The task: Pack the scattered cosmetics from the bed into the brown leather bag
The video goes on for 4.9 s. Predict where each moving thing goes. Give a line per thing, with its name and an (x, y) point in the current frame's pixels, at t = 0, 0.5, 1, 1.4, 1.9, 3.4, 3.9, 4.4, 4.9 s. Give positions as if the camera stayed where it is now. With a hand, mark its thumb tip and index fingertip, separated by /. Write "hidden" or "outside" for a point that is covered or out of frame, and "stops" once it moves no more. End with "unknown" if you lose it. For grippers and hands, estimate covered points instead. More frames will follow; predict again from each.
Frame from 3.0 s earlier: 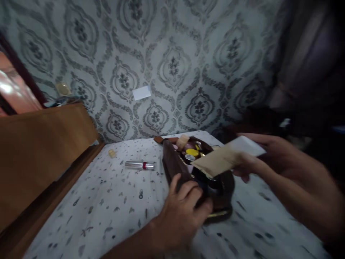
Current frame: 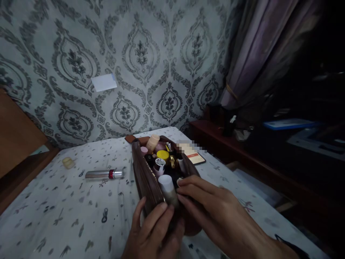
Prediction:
small yellow-lidded jar: (69, 164) (69, 164) (69, 164) (69, 164) (69, 164) (75, 172) (95, 199) (96, 203) (101, 192)
left hand: (171, 231)/(180, 224) (147, 226)/(147, 205) (142, 219)/(136, 193) (111, 208)/(115, 194) (93, 190)/(97, 181) (76, 170)/(75, 168) (96, 206)/(97, 193) (97, 207)/(100, 193) (100, 191)/(103, 183)

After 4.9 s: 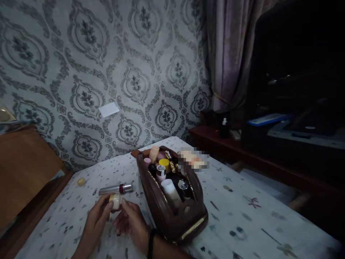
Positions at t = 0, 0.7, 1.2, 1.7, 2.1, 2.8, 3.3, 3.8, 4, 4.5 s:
small yellow-lidded jar: (115, 201) (156, 154) (153, 159) (156, 160) (156, 164) stops
left hand: (113, 200)/(116, 195) (155, 156)/(157, 150) (153, 162)/(156, 158) (155, 162)/(160, 159) (140, 149)/(144, 149) (156, 153)/(161, 148) (158, 159)/(162, 151) (160, 160)/(165, 153) (161, 160)/(165, 152) (139, 148)/(141, 148)
right hand: (125, 195)/(114, 210) (123, 198)/(115, 215) (121, 199)/(113, 216) (121, 201)/(114, 216) stops

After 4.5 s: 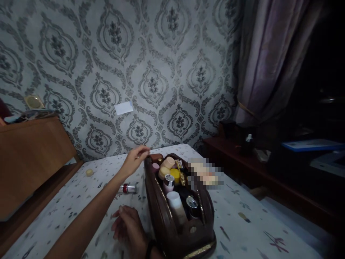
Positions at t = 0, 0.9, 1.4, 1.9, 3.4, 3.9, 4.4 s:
small yellow-lidded jar: (89, 172) (89, 172) hidden hidden (113, 211) (113, 214) (116, 217)
left hand: (149, 152)/(150, 152) (76, 191)/(78, 189) unknown
right hand: (121, 203)/(114, 216) (115, 206)/(113, 217) (118, 203)/(114, 217) (118, 205)/(113, 217) (111, 210)/(113, 210) (113, 207)/(114, 212) (118, 205)/(115, 218)

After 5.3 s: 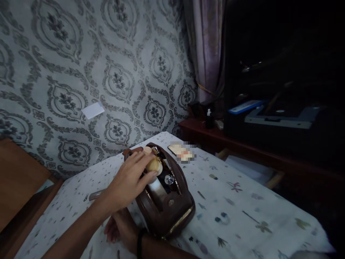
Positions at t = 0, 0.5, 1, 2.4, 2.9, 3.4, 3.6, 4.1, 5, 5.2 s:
small yellow-lidded jar: (155, 167) (163, 172) hidden (160, 171) stops
silver bottle with red band: (97, 195) (97, 195) (97, 195) (97, 195) (97, 195) (97, 195) (105, 193) (106, 193) (99, 232) (98, 232)
left hand: (156, 170)/(158, 159) (163, 174)/(161, 171) (162, 173)/(162, 173) (125, 242)/(137, 218) unknown
right hand: (108, 201)/(103, 218) (106, 207)/(104, 220) (106, 211)/(103, 221) unknown

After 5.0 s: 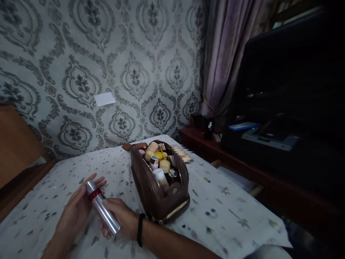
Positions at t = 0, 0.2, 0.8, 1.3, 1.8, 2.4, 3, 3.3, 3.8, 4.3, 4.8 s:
silver bottle with red band: (103, 209) (102, 209) (95, 215) (97, 215) (98, 214) (101, 213) (99, 212) (99, 213) (100, 210) stops
left hand: (87, 182)/(95, 176) (85, 186)/(91, 181) (71, 187)/(79, 185) (73, 193)/(83, 184) (73, 194)/(84, 184) (79, 188)/(89, 184) (78, 195)/(89, 184) (80, 191)/(86, 192) (84, 186)/(80, 200) (80, 191)/(88, 186) (81, 191)/(84, 186)
right hand: (103, 199)/(99, 209) (102, 200)/(98, 212) (90, 213)/(93, 220) (92, 209)/(91, 220) (93, 208)/(91, 218) (91, 213)/(97, 216) (91, 214)/(96, 213) (91, 214)/(96, 213) (92, 216)/(97, 211) (94, 212)/(98, 210) (93, 212)/(97, 209)

